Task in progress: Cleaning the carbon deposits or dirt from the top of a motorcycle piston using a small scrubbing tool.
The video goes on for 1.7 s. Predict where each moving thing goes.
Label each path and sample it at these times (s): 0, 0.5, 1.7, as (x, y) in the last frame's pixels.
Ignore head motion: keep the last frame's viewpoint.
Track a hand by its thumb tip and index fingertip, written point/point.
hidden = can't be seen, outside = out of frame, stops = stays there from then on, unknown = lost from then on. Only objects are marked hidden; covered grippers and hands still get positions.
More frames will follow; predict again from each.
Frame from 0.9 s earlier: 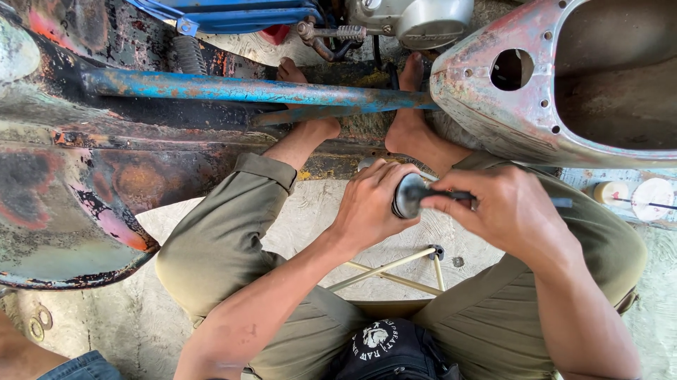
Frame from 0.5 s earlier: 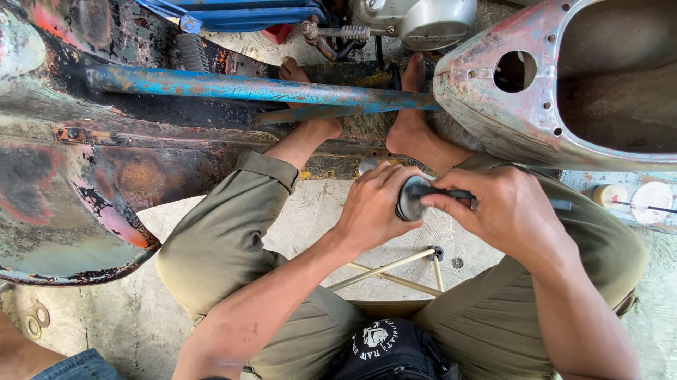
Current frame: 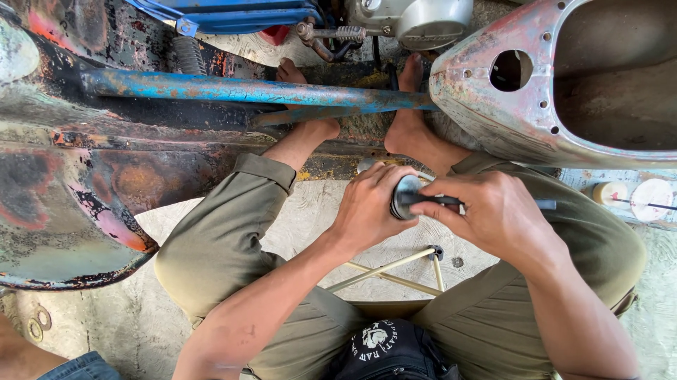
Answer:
round metal piston: (405, 197) (405, 196) (396, 185)
left hand: (420, 217)/(414, 176) (428, 215)/(412, 176) (413, 205)/(403, 164)

